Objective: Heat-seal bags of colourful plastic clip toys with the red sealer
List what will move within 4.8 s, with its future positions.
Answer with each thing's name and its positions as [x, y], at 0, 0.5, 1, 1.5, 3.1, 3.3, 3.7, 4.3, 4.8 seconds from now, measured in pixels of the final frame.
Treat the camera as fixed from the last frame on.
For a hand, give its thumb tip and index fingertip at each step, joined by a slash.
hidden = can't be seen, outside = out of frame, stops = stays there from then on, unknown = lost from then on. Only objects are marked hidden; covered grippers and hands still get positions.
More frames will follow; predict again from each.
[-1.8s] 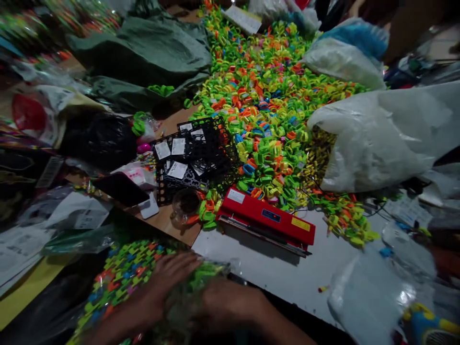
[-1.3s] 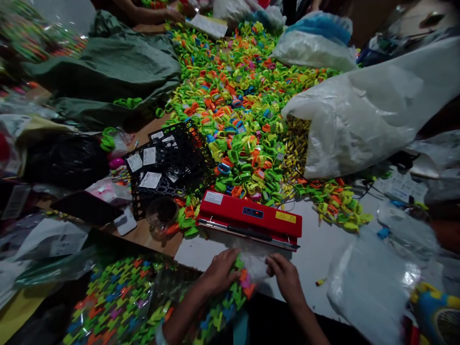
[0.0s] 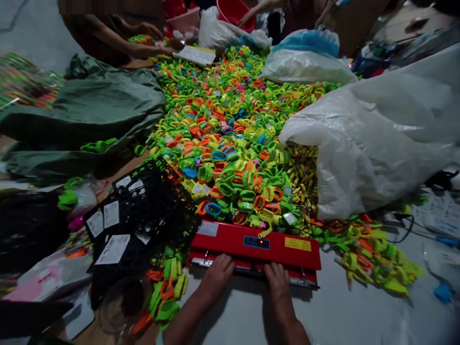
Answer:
red heat sealer: [254, 254] [259, 214] [257, 218] [259, 222] [262, 225] stops
left hand: [230, 270]/[235, 269] [237, 221]/[240, 223] [239, 228]/[242, 230] [238, 236]/[243, 237] outside [228, 327]/[229, 306] [253, 303]/[262, 274] [231, 262]/[229, 267] [238, 258]/[236, 262]
right hand: [271, 278]/[262, 270] [271, 233]/[263, 230] [272, 236]/[265, 234] [273, 200]/[265, 199] unknown

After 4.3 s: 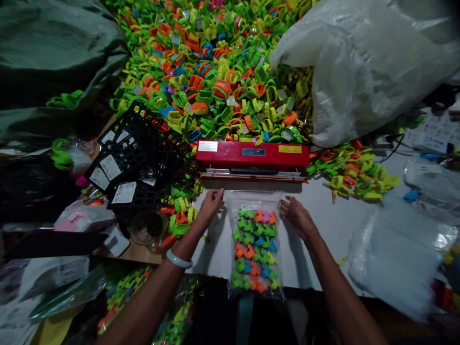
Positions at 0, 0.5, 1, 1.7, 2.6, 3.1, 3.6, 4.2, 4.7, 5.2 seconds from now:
clear bag of colourful clip toys: [255, 247] [254, 238] [253, 234] [257, 262] [253, 228] [257, 215] [254, 207] [255, 205] [245, 209] [247, 205]
left hand: [225, 189]/[226, 195] [231, 186]/[231, 191] [233, 182]/[232, 190] [223, 213]/[226, 223] [223, 178]/[222, 181] [221, 175]/[218, 177] [218, 165]/[215, 165] [224, 154]/[221, 159] [227, 166]/[226, 164] [231, 158]/[227, 161]
right hand: [292, 198]/[286, 197] [275, 193]/[277, 196] [278, 189]/[280, 192] [294, 215]/[294, 216] [282, 181]/[282, 185] [279, 179]/[279, 183] [291, 167]/[292, 169] [288, 148]/[288, 150] [264, 172]/[264, 173] [264, 170]/[264, 174]

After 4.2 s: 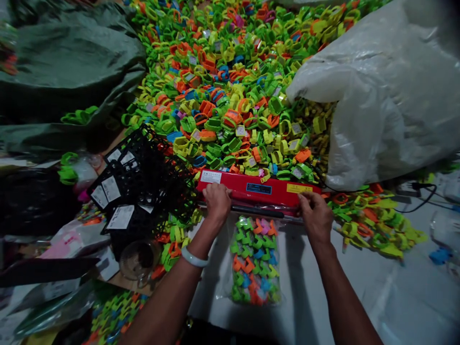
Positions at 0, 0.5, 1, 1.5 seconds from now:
clear bag of colourful clip toys: [255, 259] [243, 259] [246, 256] [245, 255]
left hand: [228, 189]/[225, 192] [230, 203]/[229, 199] [235, 195]/[230, 196] [240, 199]/[238, 202]
right hand: [298, 196]/[298, 195] [269, 214]/[269, 217] stops

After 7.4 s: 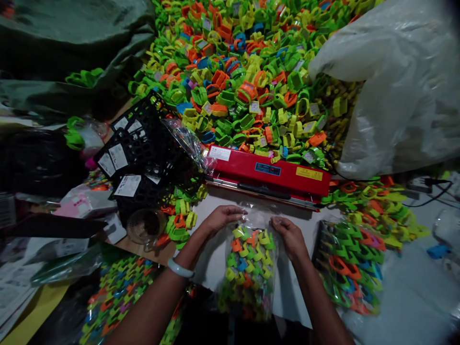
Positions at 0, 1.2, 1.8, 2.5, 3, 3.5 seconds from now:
clear bag of colourful clip toys: [249, 266] [248, 259] [248, 250] [255, 239] [255, 239] [254, 236]
left hand: [244, 216]/[241, 211] [240, 207]/[239, 208] [235, 188]/[232, 194] [233, 189]/[230, 194] [233, 177]/[229, 177] [234, 171]/[234, 175]
right hand: [274, 221]/[274, 219] [278, 223]/[279, 215] [290, 205]/[293, 207] [288, 207]/[287, 210] [303, 195]/[303, 199] [300, 187]/[296, 191]

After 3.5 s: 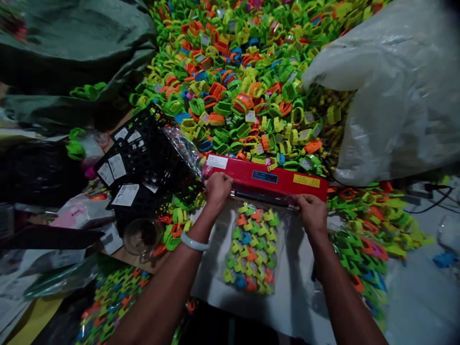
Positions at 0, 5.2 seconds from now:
right hand: [298, 196]/[294, 200] [187, 307]/[181, 308]

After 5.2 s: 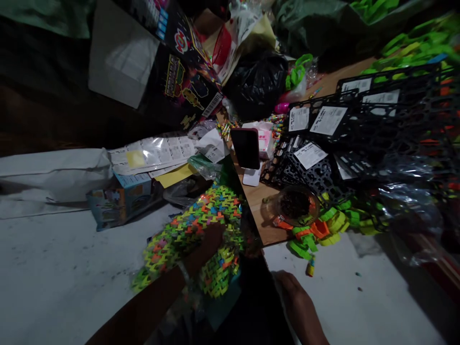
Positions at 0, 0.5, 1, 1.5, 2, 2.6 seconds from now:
clear bag of colourful clip toys: hidden [213, 272] outside outside outside outside
right hand: [282, 286]/[271, 275] [249, 277]/[242, 254] [425, 322]/[370, 301] outside outside/[426, 313] outside

